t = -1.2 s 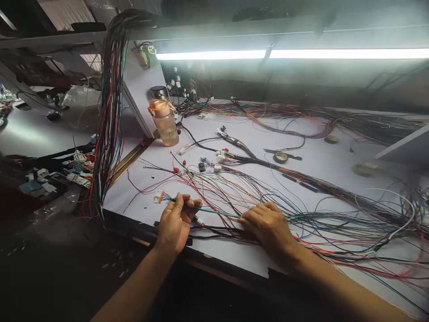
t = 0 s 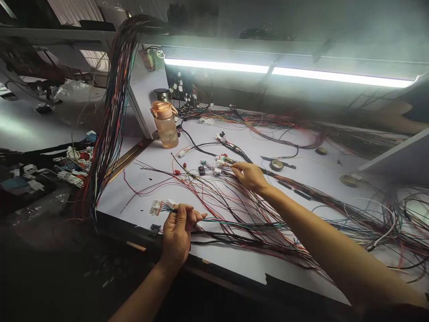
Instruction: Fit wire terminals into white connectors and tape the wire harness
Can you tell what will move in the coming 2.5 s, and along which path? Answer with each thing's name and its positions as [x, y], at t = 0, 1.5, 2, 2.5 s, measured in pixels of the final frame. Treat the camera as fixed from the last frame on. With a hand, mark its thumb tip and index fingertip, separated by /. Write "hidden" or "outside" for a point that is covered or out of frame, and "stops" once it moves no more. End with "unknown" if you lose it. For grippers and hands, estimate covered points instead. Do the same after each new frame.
black connector block with red wires: [202, 170] [202, 170] [202, 170] [183, 152]
right hand: [257, 174]/[254, 174] [246, 167]/[244, 169] [242, 173]/[243, 174] [223, 159]/[225, 160]

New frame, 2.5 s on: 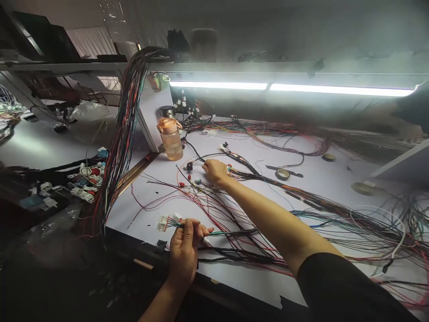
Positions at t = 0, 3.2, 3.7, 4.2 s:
teal wire bundle with white connectors: [217, 234] hidden hidden [261, 223]
black connector block with red wires: [190, 166] [244, 163] stops

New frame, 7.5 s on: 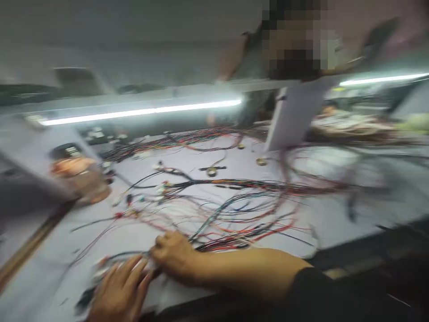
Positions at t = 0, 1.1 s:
teal wire bundle with white connectors: [194, 236] [195, 246]
left hand: [169, 285]/[172, 271] [152, 191]/[153, 191]

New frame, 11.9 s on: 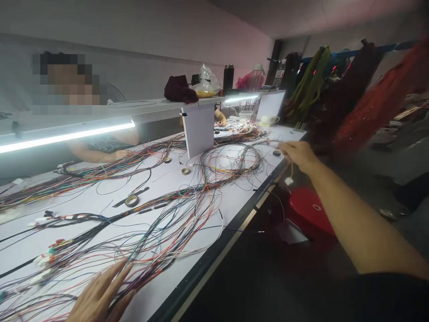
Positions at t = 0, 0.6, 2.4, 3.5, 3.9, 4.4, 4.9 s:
yellow wire with white connector: [290, 161] [289, 198] hidden [249, 155] [245, 125] [242, 128] [233, 105]
right hand: [303, 149]/[303, 154] [315, 199]/[314, 204] unknown

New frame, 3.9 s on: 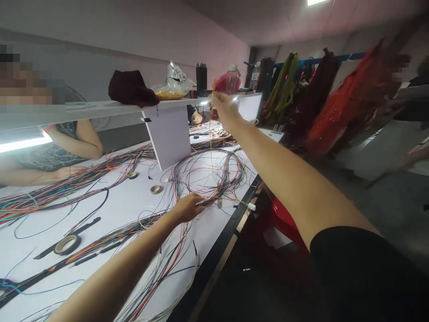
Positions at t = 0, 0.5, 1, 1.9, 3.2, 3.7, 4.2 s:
yellow wire with white connector: [211, 134] [203, 140] [191, 110] [184, 184] [187, 187] [186, 187] hidden
left hand: [228, 211]/[231, 205] [237, 170]/[229, 160] [204, 117]/[212, 130] [222, 173]/[214, 173] [228, 179]/[225, 183] [219, 169]/[218, 171] unknown
right hand: [236, 98]/[235, 102] [231, 116]/[233, 126] [244, 198]/[237, 188] [244, 185]/[243, 186] [240, 186]/[241, 181] [243, 187]/[240, 185] [241, 191]/[240, 193]

